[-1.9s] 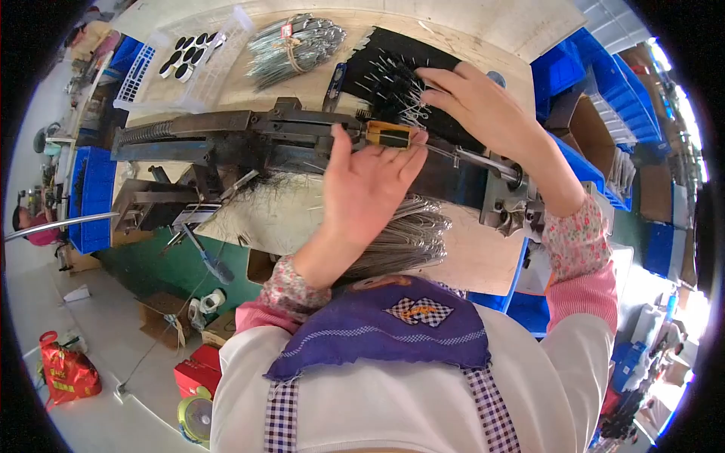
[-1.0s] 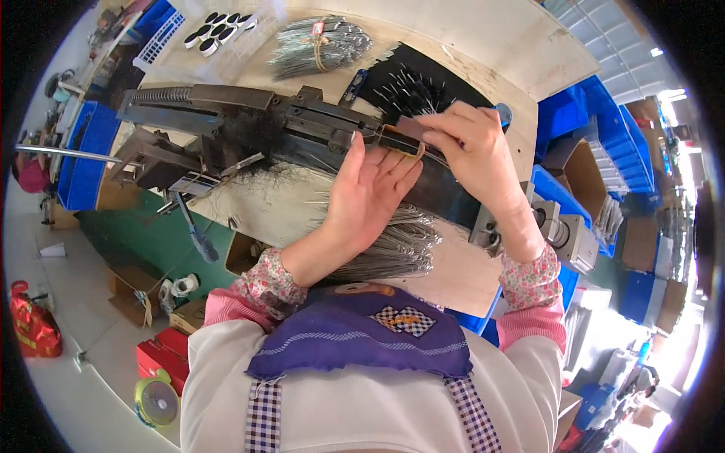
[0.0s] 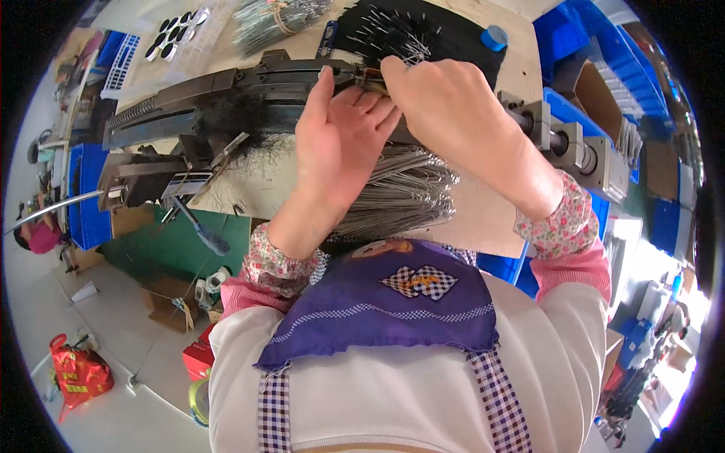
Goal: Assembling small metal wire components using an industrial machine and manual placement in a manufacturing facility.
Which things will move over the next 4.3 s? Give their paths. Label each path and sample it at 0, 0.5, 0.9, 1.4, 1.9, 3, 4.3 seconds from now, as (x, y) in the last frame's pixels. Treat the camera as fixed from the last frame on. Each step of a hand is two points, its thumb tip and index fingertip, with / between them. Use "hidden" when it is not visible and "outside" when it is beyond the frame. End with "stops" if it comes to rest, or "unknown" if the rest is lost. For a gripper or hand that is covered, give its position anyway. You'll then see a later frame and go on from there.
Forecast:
yellow brass bristle holder: (372, 79) (405, 116) (403, 116) (403, 116) (403, 116) (403, 116) (491, 122)
small flat metal plate: (402, 107) (426, 139) (440, 160) (508, 172) (430, 105) (379, 88) (521, 117)
blue dispenser lever: (212, 240) (212, 240) (172, 270) (207, 250) stops
U-shaped metal wire: (430, 96) (430, 96) (430, 96) (430, 96) (403, 83) hidden hidden
U-shaped metal wire: hidden hidden (397, 144) (439, 182) (337, 88) (357, 79) (416, 91)
left hand: (321, 69)/(383, 73) (366, 152)/(381, 107) (184, 261)/(150, 267) (423, 224)/(437, 200) (379, 148)/(396, 167) (325, 132)/(339, 131) (435, 114)/(441, 142)
right hand: (414, 100)/(411, 83) (392, 157)/(393, 155) (444, 162)/(439, 150) (466, 163)/(451, 144) (448, 105)/(434, 88) (384, 90)/(375, 79) (496, 117)/(503, 113)

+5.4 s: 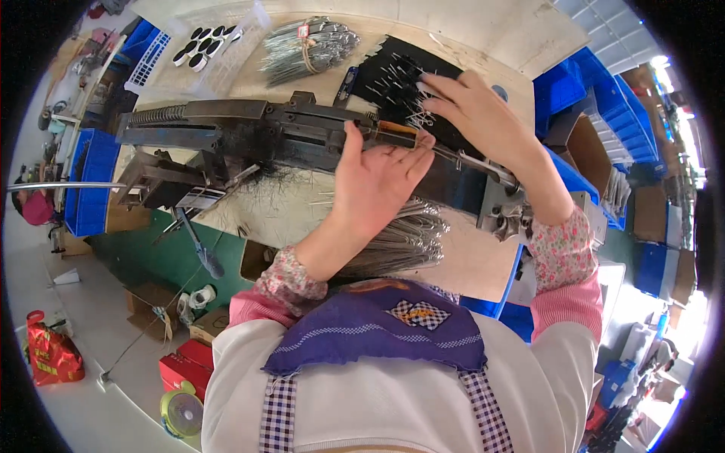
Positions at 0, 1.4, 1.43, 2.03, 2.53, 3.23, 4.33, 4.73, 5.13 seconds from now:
yellow brass bristle holder: (395, 134) (386, 126) (387, 129) (386, 164) stops
small flat metal plate: (428, 89) hidden hidden hidden hidden (388, 187) (423, 165) (417, 158) (410, 150)
silver clamp lever: (359, 189) (359, 189) (359, 189) (359, 189) (359, 189) (359, 189) (322, 165) (282, 171) (282, 171)
blue dispenser lever: (208, 260) (208, 260) (208, 260) (208, 260) (189, 261) (212, 257) stops
U-shaped metal wire: (443, 149) (443, 149) (443, 149) (443, 149) (443, 149) (443, 149) (407, 132) (424, 79) hidden
U-shaped metal wire: hidden hidden hidden hidden hidden (303, 222) (423, 186) (452, 179) (394, 136)
left hand: (349, 119)/(416, 127) (337, 123)/(396, 127) (340, 121)/(395, 127) (343, 223)/(350, 177) (199, 256)/(167, 252) (325, 225)/(329, 198) (279, 167)/(312, 173) (431, 193)/(428, 196) (364, 153)/(380, 139)
right hand: (440, 117)/(431, 96) (422, 157)/(423, 142) (422, 154)/(421, 140) (389, 202)/(394, 195) (396, 202)/(391, 198) (407, 189)/(404, 182) (446, 165)/(433, 149) (449, 91)/(450, 82) (414, 147)/(410, 137)

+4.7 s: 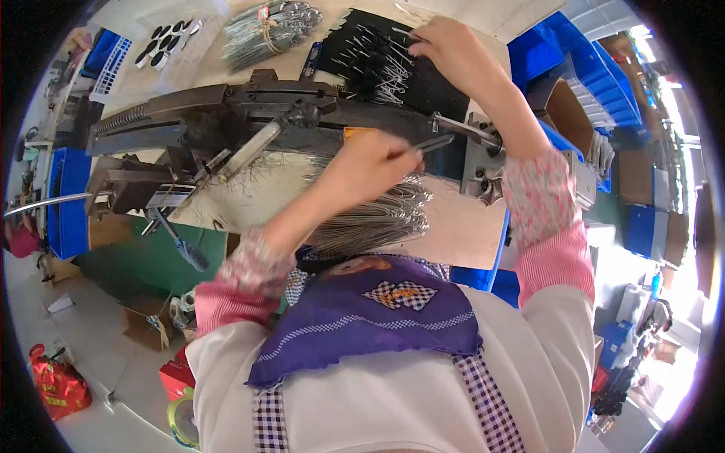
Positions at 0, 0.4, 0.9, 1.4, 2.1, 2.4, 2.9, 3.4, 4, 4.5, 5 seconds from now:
yellow brass bristle holder: (353, 134) (353, 134) (353, 134) (360, 125) (491, 139) (356, 102) (377, 105) (367, 106) (356, 108) (360, 106) (368, 128)
small flat metal plate: (392, 126) (384, 118) (354, 100) (424, 108) (528, 136) (494, 123) (434, 107) (376, 97) (350, 110) hidden hidden
silver clamp lever: (252, 148) (252, 148) (329, 146) (326, 165) stops
U-shaped metal wire: (431, 145) (365, 105) (338, 97) (404, 104) (388, 110) (347, 102) (372, 107) (401, 116) stops
left hand: (409, 162)/(407, 166) (335, 126)/(351, 110) (322, 138)/(342, 141) (205, 166)/(227, 171) (389, 109)/(397, 129) (370, 108)/(386, 124) (344, 94)/(402, 101) (310, 108)/(368, 99) (309, 98)/(365, 93) (308, 100)/(365, 97) (387, 150)/(390, 140)
right hand: (420, 57)/(421, 48) (388, 115)/(382, 105) (351, 108)/(351, 96) (372, 121)/(372, 115) (499, 128)/(497, 117) (383, 101)/(369, 89) (394, 96)/(386, 84) (396, 97)/(388, 89) (388, 102)/(372, 94) (397, 126)/(394, 112) (400, 181)/(395, 172)

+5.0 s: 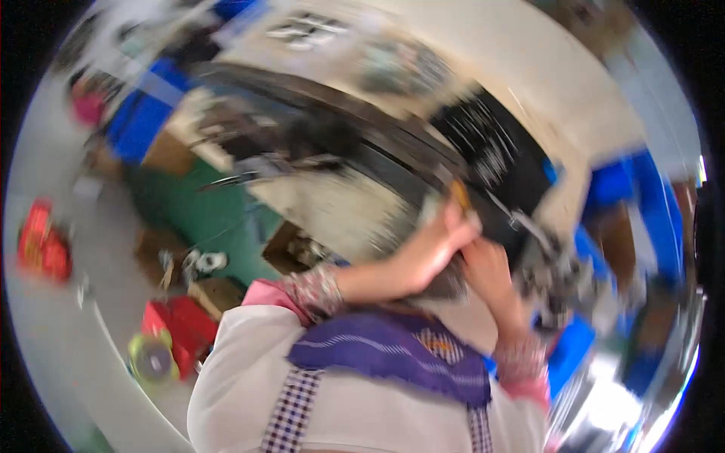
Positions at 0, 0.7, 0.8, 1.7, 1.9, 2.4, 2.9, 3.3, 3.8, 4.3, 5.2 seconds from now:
yellow brass bristle holder: (460, 197) (459, 196) (459, 196) (459, 196) (459, 196) (459, 196) (459, 196) (459, 196) (458, 194) (466, 233) (534, 184)
small flat metal plate: hidden hidden hidden (486, 207) (493, 200) (517, 214) (495, 168) (459, 172) (476, 195) (494, 222) hidden
silver clamp lever: (428, 211) (428, 211) (424, 204) (399, 168) (369, 172) (369, 172) (369, 176) (370, 178) (423, 212) stops
blue dispenser lever: (248, 229) (248, 229) (248, 229) (248, 229) (248, 229) (248, 229) (248, 229) (248, 229) (232, 228) (254, 227) (254, 227)
U-shaped metal wire: (494, 202) (494, 202) (494, 202) (471, 176) (491, 172) hidden hidden hidden hidden hidden hidden
U-shaped metal wire: hidden (503, 254) (496, 247) (362, 139) (422, 171) (509, 228) (475, 148) (448, 161) (487, 189) (487, 189) (496, 201)
left hand: (470, 223)/(473, 215) (264, 211)/(232, 191) (432, 264)/(434, 214) (381, 181)/(398, 190) (350, 216)/(370, 225) (493, 231)/(486, 230) (450, 139)/(466, 140) (445, 207)/(438, 222) (254, 199)/(257, 200) (298, 168)/(319, 180) (477, 185)/(481, 202)
right hand: (464, 253)/(463, 243) (541, 257)/(546, 250) (540, 240)/(538, 238) (504, 213)/(498, 199) (512, 210)/(506, 198) (516, 215)/(520, 207) (486, 167)/(482, 156) (462, 176)/(459, 169) (463, 224)/(461, 207) (470, 213)/(476, 221) (541, 182)/(539, 168)

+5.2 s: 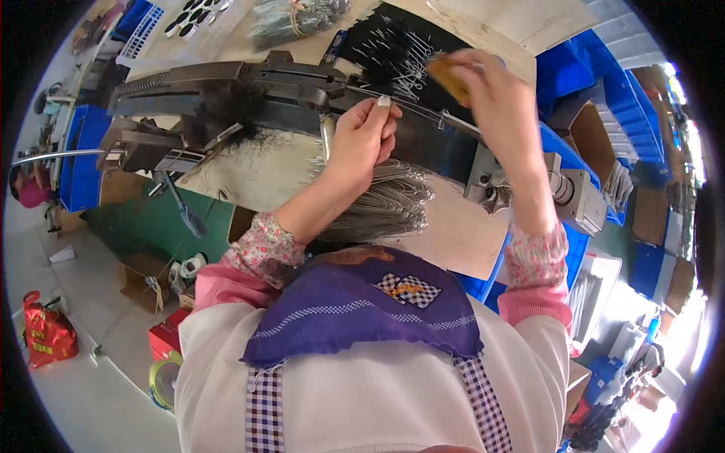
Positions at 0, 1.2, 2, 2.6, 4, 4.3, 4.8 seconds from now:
yellow brass bristle holder: (449, 77) (375, 97) (375, 93) (372, 93) (373, 135) stops
small flat metal plate: hidden (388, 89) (384, 63) hidden (521, 166) (428, 118) (414, 111)
U-shaped metal wire: (408, 108) (399, 104) (399, 104) (399, 104) (399, 104) (396, 98) (406, 71)
U-shaped metal wire: hidden hidden hidden hidden (413, 153) (361, 131) (370, 114)
left hand: (388, 100)/(399, 116) (316, 93)/(382, 89) (316, 83)/(383, 87) (325, 77)/(375, 85) (372, 206)/(390, 195) (362, 158)/(374, 168) (296, 192)/(310, 178)
right hand: (460, 74)/(454, 60) (408, 91)/(399, 83) (408, 70)/(401, 60) (410, 121)/(403, 99) (468, 131)/(456, 103) (437, 120)/(427, 105) (437, 83)/(438, 75)

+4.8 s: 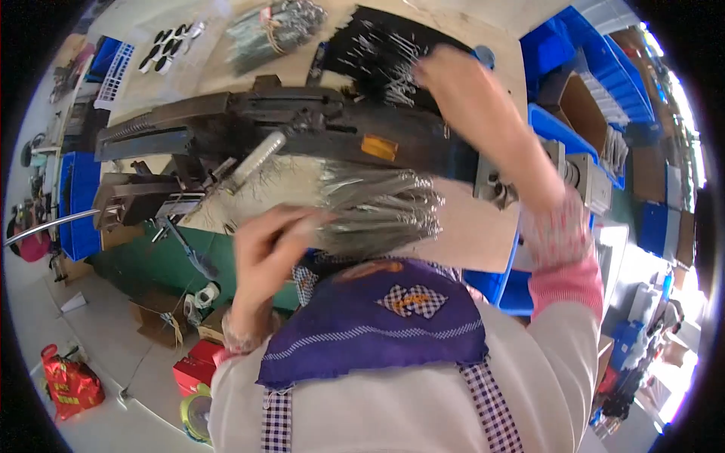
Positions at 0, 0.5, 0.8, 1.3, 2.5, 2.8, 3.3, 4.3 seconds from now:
yellow brass bristle holder: (379, 147) (379, 147) (379, 147) (379, 147) (373, 97) (389, 102) (392, 109) (368, 107)
small flat metal plate: (413, 119) (397, 115) (362, 98) (365, 98) (398, 80) (408, 76) (415, 80) (380, 87)
silver clamp lever: (256, 160) (256, 160) (256, 160) (327, 163) (324, 164) (324, 164) (324, 164) hidden
U-shaped metal wire: (368, 130) (375, 111) (336, 99) (338, 106) (354, 107) (353, 102) (355, 105) (415, 118)
left hand: (307, 224)/(319, 208) (353, 120)/(361, 114) (314, 162)/(346, 164) (350, 161)/(337, 144) (371, 110)/(385, 128) (375, 109)/(390, 126) (372, 112)/(389, 130) (308, 111)/(376, 100)
right hand: (430, 86)/(430, 77) (399, 119)/(396, 108) (349, 108)/(350, 94) (356, 106)/(354, 95) (390, 93)/(373, 76) (400, 96)/(390, 87) (400, 100)/(396, 101) (401, 93)/(392, 82)

